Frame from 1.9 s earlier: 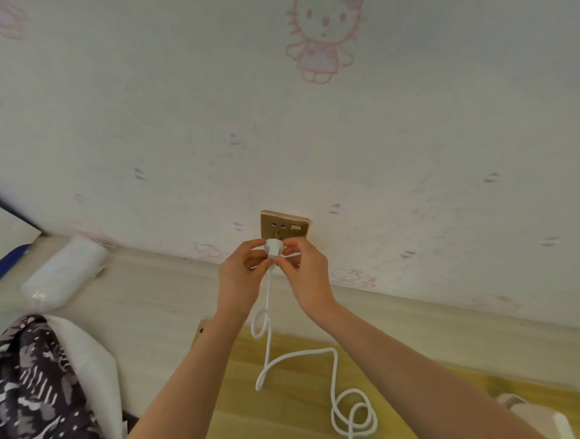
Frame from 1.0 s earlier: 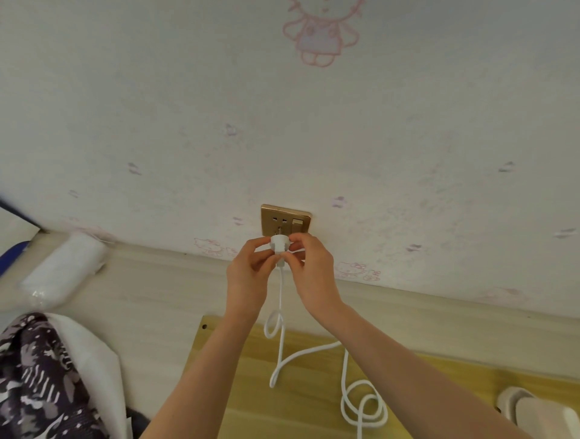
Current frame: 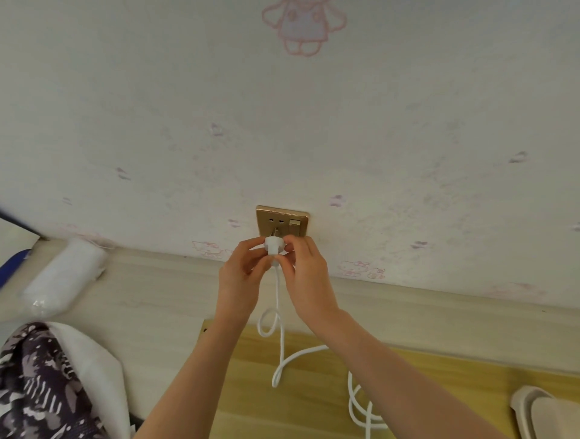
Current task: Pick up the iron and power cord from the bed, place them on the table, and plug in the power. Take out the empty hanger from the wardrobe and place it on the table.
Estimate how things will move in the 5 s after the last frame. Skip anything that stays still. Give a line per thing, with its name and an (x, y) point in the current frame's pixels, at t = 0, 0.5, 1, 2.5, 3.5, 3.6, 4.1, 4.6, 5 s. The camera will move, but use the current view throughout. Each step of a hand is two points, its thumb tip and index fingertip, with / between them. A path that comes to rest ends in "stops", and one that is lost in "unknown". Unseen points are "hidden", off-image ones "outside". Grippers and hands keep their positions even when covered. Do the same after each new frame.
white power plug with cord: (274, 245) (279, 234) (277, 249) outside hidden hidden hidden hidden hidden
left hand: (268, 256)/(269, 240) (265, 249)/(269, 234) (265, 249)/(269, 249) outside unknown
right hand: (281, 251)/(281, 237) (281, 244)/(285, 241) (283, 244)/(288, 245) outside unknown

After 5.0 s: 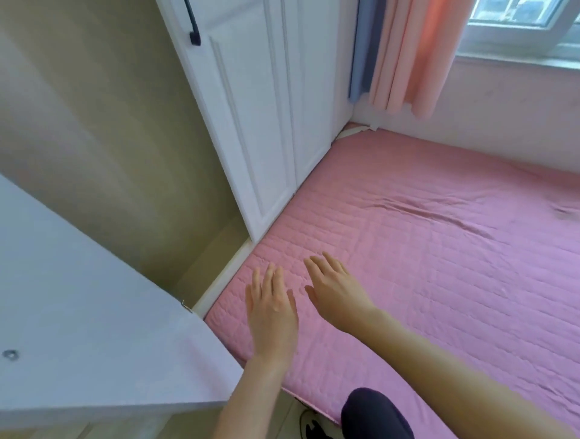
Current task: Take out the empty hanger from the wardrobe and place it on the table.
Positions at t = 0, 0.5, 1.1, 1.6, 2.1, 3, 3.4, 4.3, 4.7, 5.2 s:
bunch of pink and yellow hangers: hidden outside outside outside outside outside outside (59, 67) (156, 130) (226, 206)
left hand: (288, 294)/(279, 274) (240, 229)/(221, 214) (127, 177)/(97, 156) outside outside outside outside (41, 37)/(40, 32) (150, 111)/(148, 110) (230, 191)/(232, 193)
right hand: (309, 292)/(312, 263) (268, 211)/(260, 190) (176, 154)/(161, 136) (57, 80)/(37, 59) outside outside outside (58, 37)/(63, 52) (163, 104)/(164, 116) (238, 194)/(245, 208)

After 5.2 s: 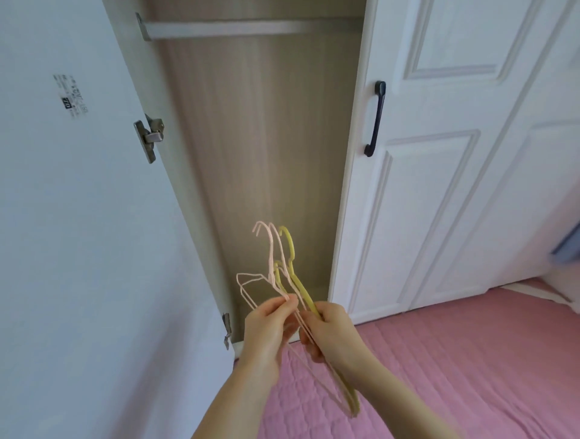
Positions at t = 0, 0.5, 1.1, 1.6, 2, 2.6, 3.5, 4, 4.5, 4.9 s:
bunch of pink and yellow hangers: (295, 303) (265, 379) outside outside outside outside outside (129, 420) (319, 339) (374, 296)
white wardrobe door with black handle: (91, 226) (91, 226) (91, 226) (91, 226) (91, 226) (91, 226) (112, 210) (142, 203) (201, 180) (216, 165)
left hand: (299, 300)/(302, 302) (273, 349)/(277, 349) outside outside outside outside outside (2, 374)/(9, 364) (205, 319)/(205, 309) (280, 282)/(277, 261)
right hand: (303, 310)/(299, 329) (276, 399)/(270, 429) outside outside outside outside outside outside (251, 368)/(257, 385) (305, 312)/(321, 324)

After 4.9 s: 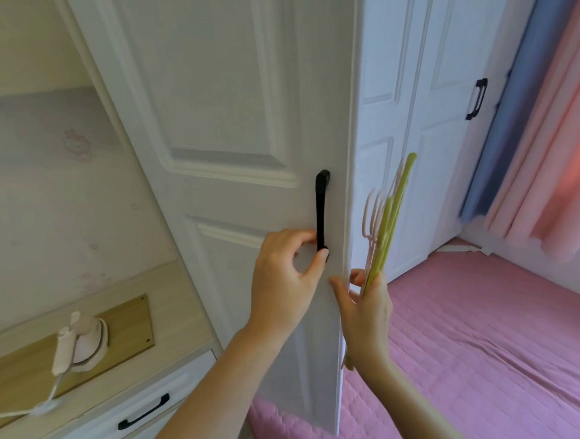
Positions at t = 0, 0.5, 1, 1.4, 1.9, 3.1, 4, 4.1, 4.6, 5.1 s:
bunch of pink and yellow hangers: (379, 244) (376, 207) (332, 176) (323, 173) (322, 174) (301, 275) (170, 400) (151, 402) (82, 353) (97, 306)
white wardrobe door with black handle: (240, 190) (239, 161) (225, 137) (217, 136) (216, 138) (240, 174) stops
left hand: (325, 249)/(320, 236) (279, 213)/(290, 178) (272, 192)/(279, 165) (269, 188)/(276, 161) (267, 190)/(277, 163) (275, 231)/(300, 244) (143, 342)/(160, 338) (120, 347)/(136, 341) (49, 321)/(66, 317) (67, 294)/(76, 293)
right hand: (335, 275)/(349, 276) (336, 235)/(348, 233) (298, 204)/(310, 205) (287, 199)/(301, 197) (285, 198)/(299, 195) (294, 306)/(299, 310) (176, 400)/(171, 420) (158, 399)/(151, 420) (97, 361)/(89, 376) (119, 322)/(115, 333)

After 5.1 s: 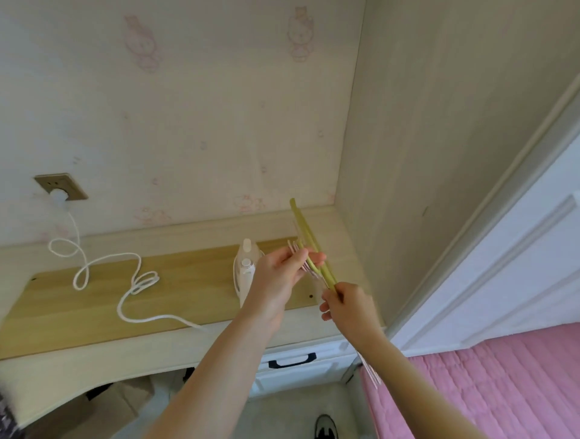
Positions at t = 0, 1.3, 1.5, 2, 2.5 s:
bunch of pink and yellow hangers: (321, 272) (327, 238) (330, 244) (331, 253) (332, 252)
left hand: (304, 251)/(314, 254) (298, 232)/(307, 232) (298, 240)/(306, 241) (291, 260)/(294, 256) (289, 259)/(292, 257)
right hand: (330, 293)/(324, 304) (328, 258)/(330, 266) (331, 262)/(334, 269) (328, 274)/(328, 275) (329, 284)/(330, 279)

